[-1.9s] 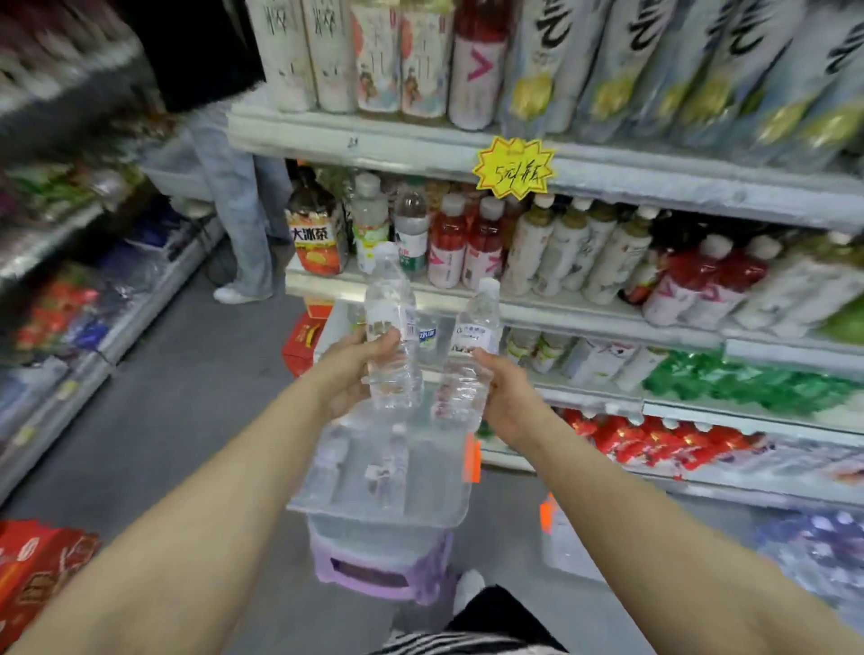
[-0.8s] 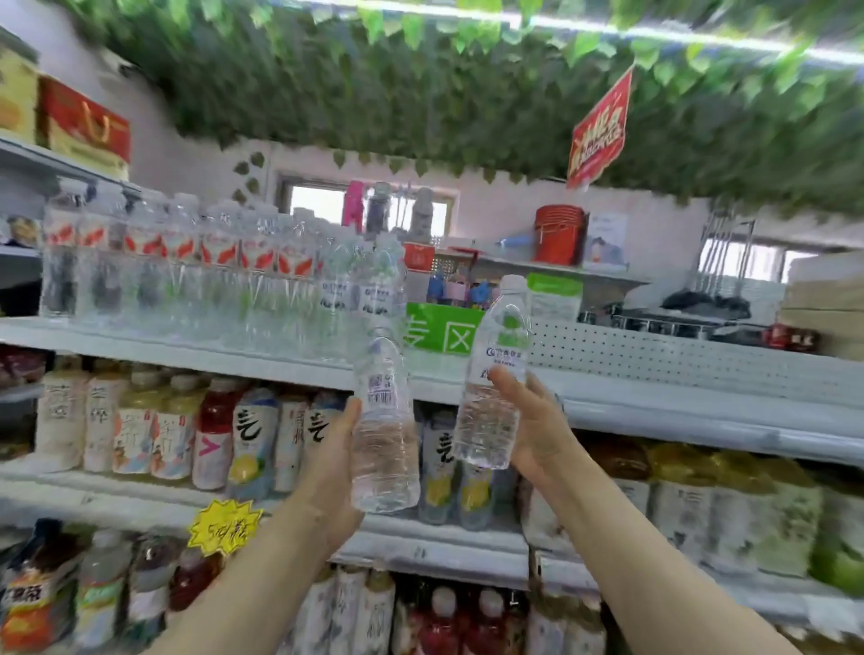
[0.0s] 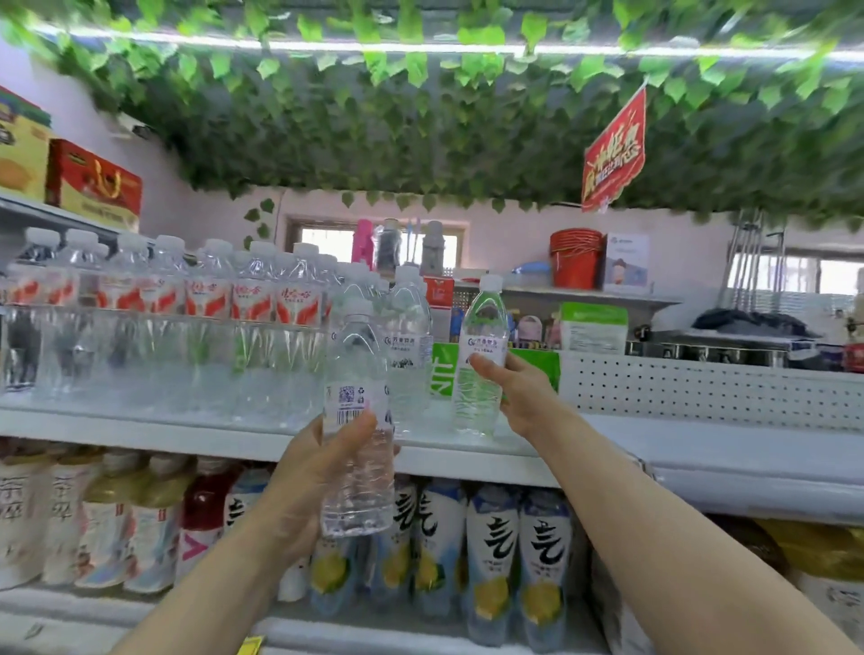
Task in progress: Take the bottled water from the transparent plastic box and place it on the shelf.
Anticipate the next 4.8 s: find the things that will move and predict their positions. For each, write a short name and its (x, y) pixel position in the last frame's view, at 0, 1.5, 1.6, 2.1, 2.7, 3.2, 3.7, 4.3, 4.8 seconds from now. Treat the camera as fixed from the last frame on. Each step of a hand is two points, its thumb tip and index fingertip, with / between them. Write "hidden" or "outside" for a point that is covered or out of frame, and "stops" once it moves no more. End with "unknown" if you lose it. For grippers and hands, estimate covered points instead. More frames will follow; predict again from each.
clear water bottle with white label: (481, 358) (453, 349) stops
clear water bottle with white label: (358, 419) (543, 388) (557, 392) (543, 368) (513, 356) (498, 355) stops
left hand: (389, 423)/(380, 423) (546, 375)/(534, 384) (545, 373)/(555, 386) (563, 357)/(554, 353) (493, 369)/(453, 355) (496, 371)/(452, 357) (489, 371)/(452, 358) (484, 385)/(448, 372) (382, 498)/(349, 445)
right hand: (469, 362)/(472, 351) (555, 413)/(534, 415) (565, 417)/(544, 416) (545, 404)/(536, 382) (494, 383)/(514, 362) (479, 381)/(501, 361) (480, 383)/(499, 365) (494, 387)/(522, 375) (459, 496)/(471, 413)

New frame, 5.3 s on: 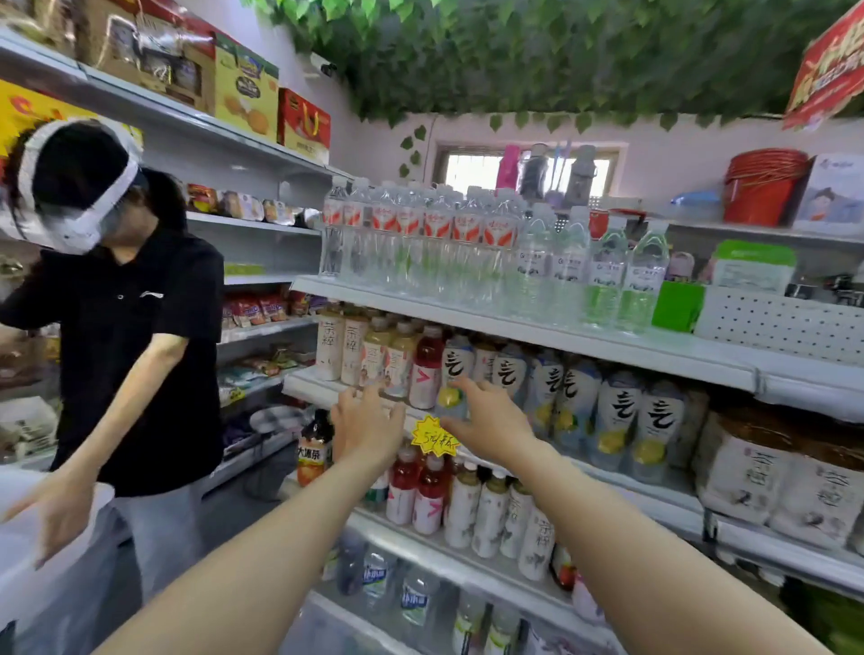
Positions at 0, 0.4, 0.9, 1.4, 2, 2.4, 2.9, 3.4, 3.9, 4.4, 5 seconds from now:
clear water bottle with white label: hidden outside outside outside outside outside (417, 572) (591, 490) (669, 317) (615, 272) (605, 274)
clear water bottle with white label: hidden outside outside outside outside (239, 636) (345, 573) (509, 490) (561, 376) (539, 329) (541, 313)
left hand: (397, 400)/(380, 387) (288, 462)/(279, 461) (234, 618)/(216, 626) outside outside (253, 634)/(242, 653) (352, 571)/(352, 575) (529, 502)/(522, 500) (585, 381)/(570, 380) (554, 335)/(550, 333) (550, 321)/(554, 315)
right hand: (441, 416)/(453, 378) (334, 474)/(350, 459) (292, 630)/(312, 633) outside outside outside (402, 586)/(413, 589) (587, 511)/(576, 497) (660, 345)/(659, 331) (597, 288)/(621, 280) (594, 286)/(623, 281)

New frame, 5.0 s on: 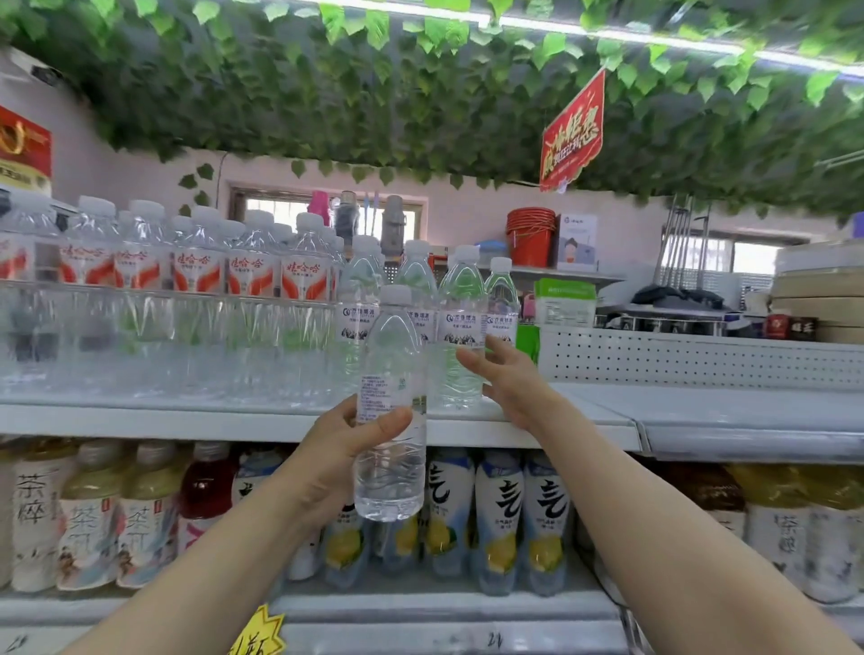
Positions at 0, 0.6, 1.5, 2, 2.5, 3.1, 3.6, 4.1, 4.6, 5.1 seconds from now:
clear water bottle with white label: (462, 328) (481, 327) stops
clear water bottle with white label: (391, 405) (483, 396) (648, 429) (624, 414) (582, 373) (522, 323) (512, 335) (509, 336) (516, 331) (516, 331)
left hand: (409, 417)/(409, 400) (501, 407)/(487, 392) (646, 404)/(629, 414) (659, 374)/(617, 397) (597, 332)/(550, 282) (541, 303)/(517, 222) (529, 315)/(512, 237) (527, 315)/(511, 237) (533, 310)/(517, 233) (711, 490)/(637, 437)
right hand: (453, 346)/(477, 333) (515, 377)/(493, 380) (674, 464)/(625, 456) (644, 429)/(591, 433) (586, 406)/(566, 401) (512, 348)/(522, 340) (505, 373)/(513, 358) (503, 376)/(514, 359) (554, 368)/(575, 333) (795, 507)/(770, 437)

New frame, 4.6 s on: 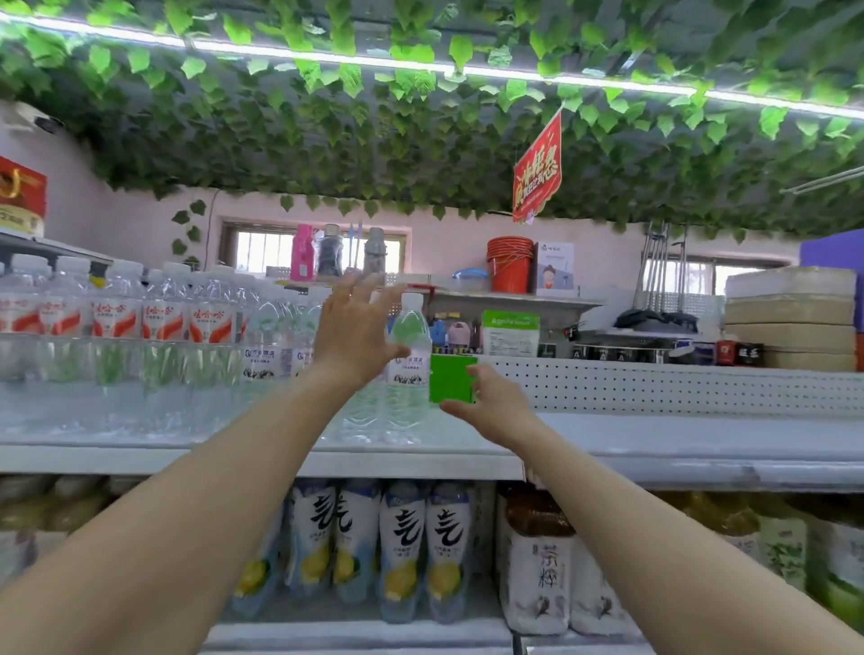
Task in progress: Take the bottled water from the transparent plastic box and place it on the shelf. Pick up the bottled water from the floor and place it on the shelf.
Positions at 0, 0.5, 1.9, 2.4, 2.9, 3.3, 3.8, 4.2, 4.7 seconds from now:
left hand: (413, 349)/(399, 280) (522, 518)/(471, 469) outside outside outside outside outside outside outside
right hand: (438, 403)/(469, 368) (598, 534)/(598, 467) outside outside outside outside outside outside outside

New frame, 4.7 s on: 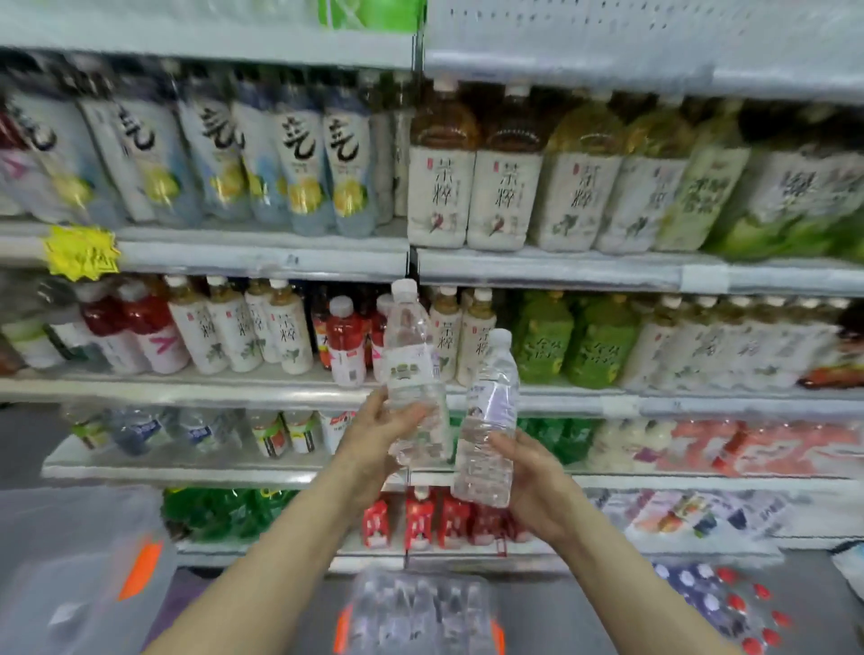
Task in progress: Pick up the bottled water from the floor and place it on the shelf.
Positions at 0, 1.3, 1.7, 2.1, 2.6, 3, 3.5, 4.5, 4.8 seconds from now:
clear water bottle with white label: (487, 419) outside outside outside outside stops
clear water bottle with white label: (414, 373) (294, 14) outside outside outside outside outside outside outside
left hand: (434, 406)/(401, 380) (327, 22)/(333, 67) (238, 13)/(259, 30) (211, 2)/(248, 3) outside outside outside outside outside
right hand: (484, 446)/(468, 433) outside outside outside outside outside/(381, 1) outside/(410, 0) outside outside

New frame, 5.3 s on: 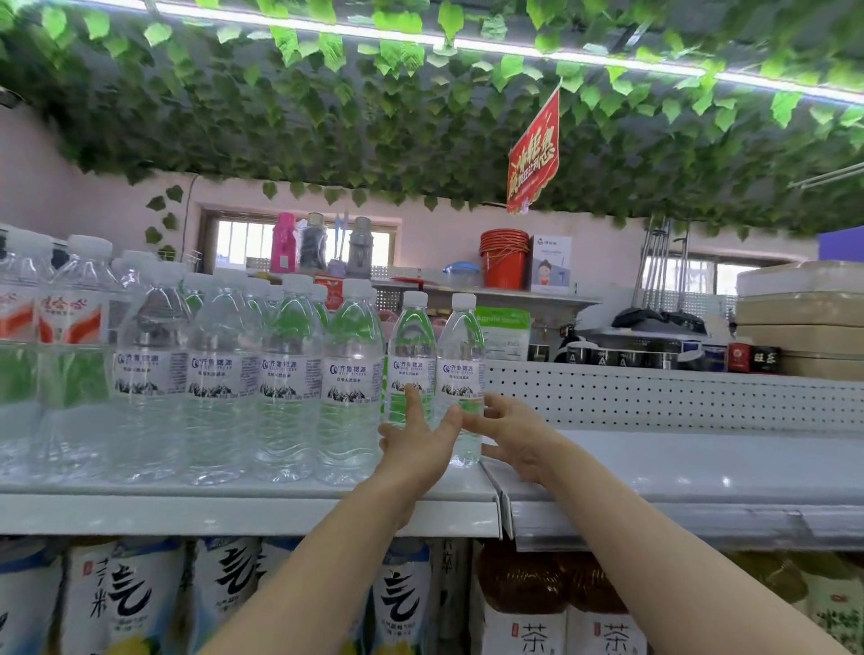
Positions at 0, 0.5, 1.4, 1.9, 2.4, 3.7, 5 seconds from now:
left hand: (456, 398)/(406, 379) (459, 414)/(402, 394) outside outside outside outside outside
right hand: (446, 414)/(457, 403) (492, 415)/(517, 401) outside outside outside outside outside

